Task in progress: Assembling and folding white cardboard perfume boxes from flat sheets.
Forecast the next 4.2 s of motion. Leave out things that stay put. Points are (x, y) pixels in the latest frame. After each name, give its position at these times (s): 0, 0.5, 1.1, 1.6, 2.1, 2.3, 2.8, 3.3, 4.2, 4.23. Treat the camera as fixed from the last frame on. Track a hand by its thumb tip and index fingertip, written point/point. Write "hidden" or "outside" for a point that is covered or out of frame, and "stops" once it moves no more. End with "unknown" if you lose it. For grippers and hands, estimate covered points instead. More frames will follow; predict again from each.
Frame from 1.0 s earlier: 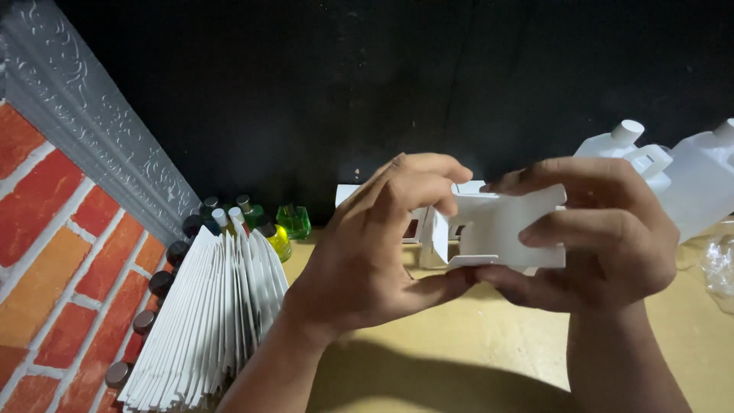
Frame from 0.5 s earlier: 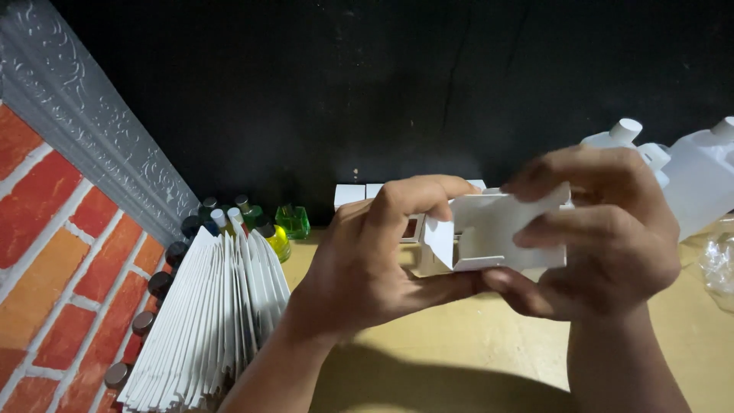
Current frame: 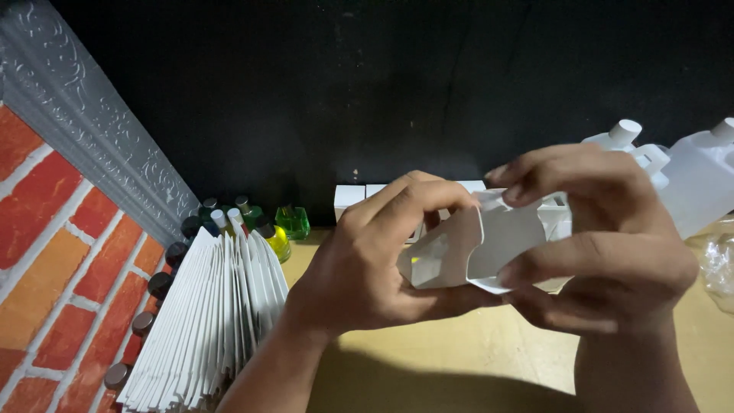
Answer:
white cardboard perfume box: (476, 243) (467, 237) (459, 243) (475, 247) (479, 261) (478, 259) (469, 243) (458, 261) (443, 298) (443, 299)
left hand: (489, 305)/(467, 205) (488, 282)/(453, 179) (484, 305)/(445, 181) (475, 287)/(454, 194) (476, 309)/(464, 221) (469, 310)/(458, 219) (454, 281)/(440, 166) (433, 266)/(450, 151) (426, 294)/(473, 223) (424, 296)/(475, 224)
right hand: (502, 280)/(505, 266) (540, 306)/(508, 279) (496, 350)/(506, 252) (507, 303)/(503, 233) (536, 326)/(515, 247) (519, 325)/(497, 252) (528, 333)/(542, 223) (483, 308)/(476, 235) (475, 316)/(456, 270) (472, 318)/(454, 269)

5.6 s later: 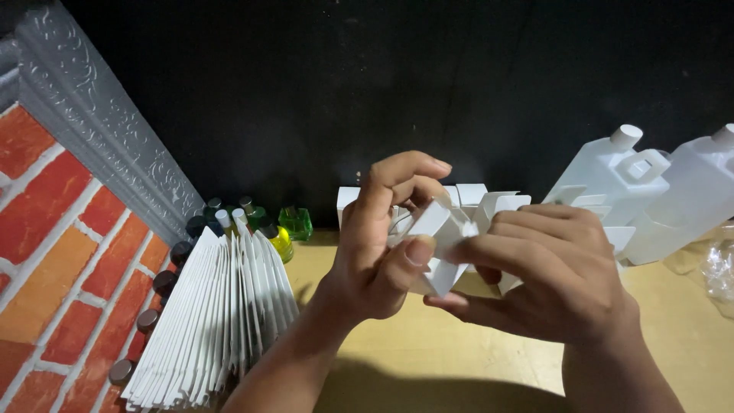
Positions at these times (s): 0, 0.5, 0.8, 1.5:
white cardboard perfume box: (436, 244) (434, 254) (433, 258) (444, 264)
left hand: (422, 241)/(440, 173) (418, 242)/(428, 183) (417, 248)/(432, 190) (420, 249)/(433, 187)
right hand: (434, 296)/(463, 255) (452, 305)/(476, 228) (444, 303)/(456, 230) (457, 305)/(453, 242)

